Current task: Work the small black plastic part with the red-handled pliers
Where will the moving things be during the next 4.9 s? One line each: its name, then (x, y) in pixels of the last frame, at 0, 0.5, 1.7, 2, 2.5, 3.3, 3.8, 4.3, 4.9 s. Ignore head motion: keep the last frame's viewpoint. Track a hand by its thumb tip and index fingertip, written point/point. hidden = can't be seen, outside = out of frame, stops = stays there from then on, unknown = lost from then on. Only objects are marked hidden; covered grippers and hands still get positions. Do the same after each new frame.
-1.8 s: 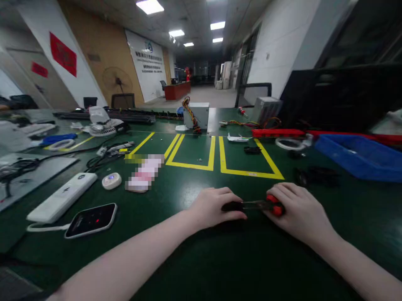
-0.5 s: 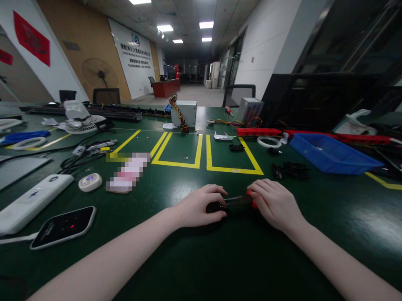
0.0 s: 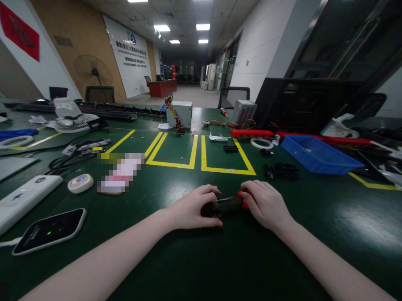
red-handled pliers: (240, 201) (239, 202) (239, 207) (239, 207) (238, 211) (238, 208) (239, 209) (239, 207) (236, 203)
left hand: (221, 227)/(218, 212) (222, 227)/(220, 190) (225, 228)/(223, 200) (225, 230)/(224, 204) (224, 241)/(220, 210) (223, 228)/(221, 216) (224, 230)/(218, 218) (222, 219)/(219, 210) (222, 213)/(218, 210)
right hand: (242, 190)/(241, 192) (240, 193)/(240, 194) (228, 210)/(240, 204) (227, 214)/(240, 205) (225, 218)/(238, 210) (226, 214)/(240, 209) (226, 214)/(240, 209) (226, 211)/(240, 207) (233, 209)/(232, 191)

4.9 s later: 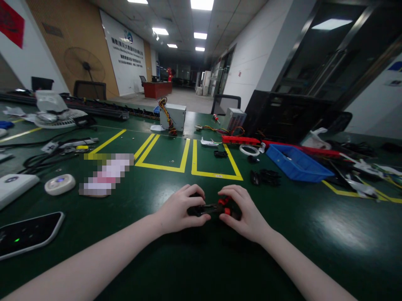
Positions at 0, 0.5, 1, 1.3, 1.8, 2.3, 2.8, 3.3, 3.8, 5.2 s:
red-handled pliers: (222, 207) (229, 208) (233, 204) (236, 208) (232, 212) (232, 212) (233, 210) (234, 214) (233, 214) (234, 209)
left hand: (209, 216)/(206, 213) (207, 213)/(208, 210) (209, 221)/(217, 206) (208, 216)/(217, 197) (210, 221)/(211, 206) (208, 219)/(210, 201) (209, 218)/(201, 204) (211, 228)/(201, 208) (209, 234)/(203, 211) (207, 217)/(210, 200)
right hand: (220, 213)/(219, 195) (234, 217)/(233, 196) (237, 211)/(241, 191) (235, 218)/(241, 196) (235, 220)/(238, 198) (236, 221)/(238, 202) (237, 219)/(239, 199) (237, 222)/(238, 203) (238, 221)/(237, 202) (236, 217)/(240, 201)

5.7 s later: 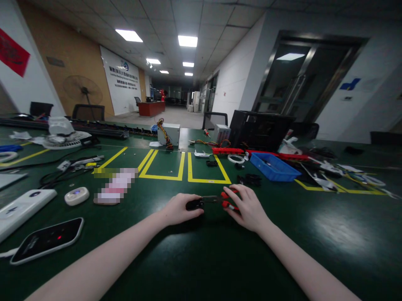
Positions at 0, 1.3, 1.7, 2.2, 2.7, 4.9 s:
red-handled pliers: (225, 200) (224, 211) (224, 211) (224, 210) (227, 206) (226, 197)
small black plastic part: (195, 205) (194, 213) stops
left hand: (204, 212)/(206, 202) (201, 221)/(207, 209) (205, 222)/(207, 212) (205, 227)/(204, 217) (205, 228)/(205, 212) unknown
right hand: (228, 206)/(225, 189) (225, 218)/(222, 207) (224, 219)/(223, 206) (229, 214)/(222, 203) (231, 211)/(225, 198) (229, 199)/(227, 189)

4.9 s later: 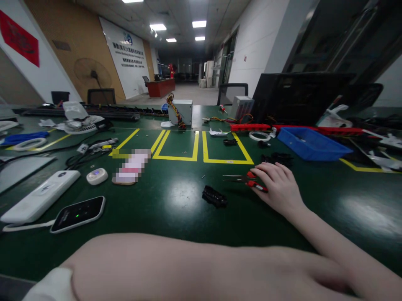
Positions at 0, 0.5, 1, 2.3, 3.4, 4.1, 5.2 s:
red-handled pliers: (250, 179) (258, 179) (250, 191) (252, 196) stops
right hand: (253, 182)/(252, 170) (259, 183)/(255, 169) (251, 192)/(250, 180) (255, 192)/(252, 191) (254, 191)/(253, 188) (245, 205)/(252, 189) (246, 199)/(249, 190)

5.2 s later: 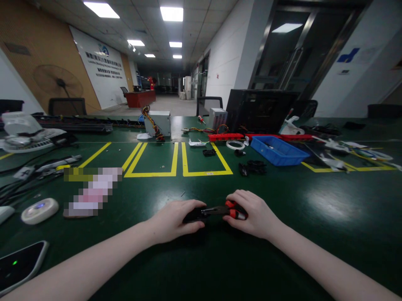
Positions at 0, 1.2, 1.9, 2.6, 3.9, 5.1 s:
small black plastic part: (194, 216) (193, 226) (193, 221) (195, 222) (196, 220) (196, 224)
left hand: (202, 225)/(206, 208) (204, 238)/(205, 223) (203, 232)/(209, 211) (200, 245)/(209, 199) (203, 244)/(208, 200) (204, 248)/(209, 206)

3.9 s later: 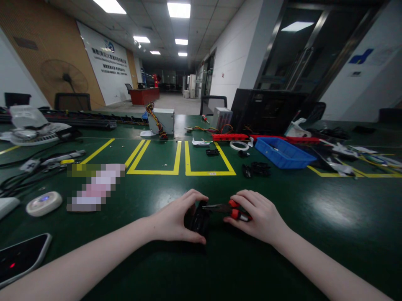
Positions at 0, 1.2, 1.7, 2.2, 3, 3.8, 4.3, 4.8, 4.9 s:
red-handled pliers: (233, 209) (233, 211) (232, 211) (235, 204) (235, 198) (234, 198) (234, 198) (235, 205) (233, 208)
small black plastic part: (199, 221) (198, 224) (197, 226) (196, 219) (195, 217) (194, 217) stops
left hand: (204, 245)/(211, 201) (206, 250)/(211, 207) (206, 250)/(211, 208) (205, 237)/(210, 205) (195, 227)/(210, 210) (188, 223)/(206, 215) (197, 230)/(207, 212) (198, 223)/(205, 212) (198, 222)/(204, 212)
right hand: (226, 217)/(231, 201) (227, 217)/(231, 203) (227, 217)/(231, 203) (228, 211)/(230, 194) (245, 202)/(235, 192) (236, 208)/(237, 174) (237, 209)/(235, 190) (239, 214)/(238, 194) (237, 217)/(236, 197)

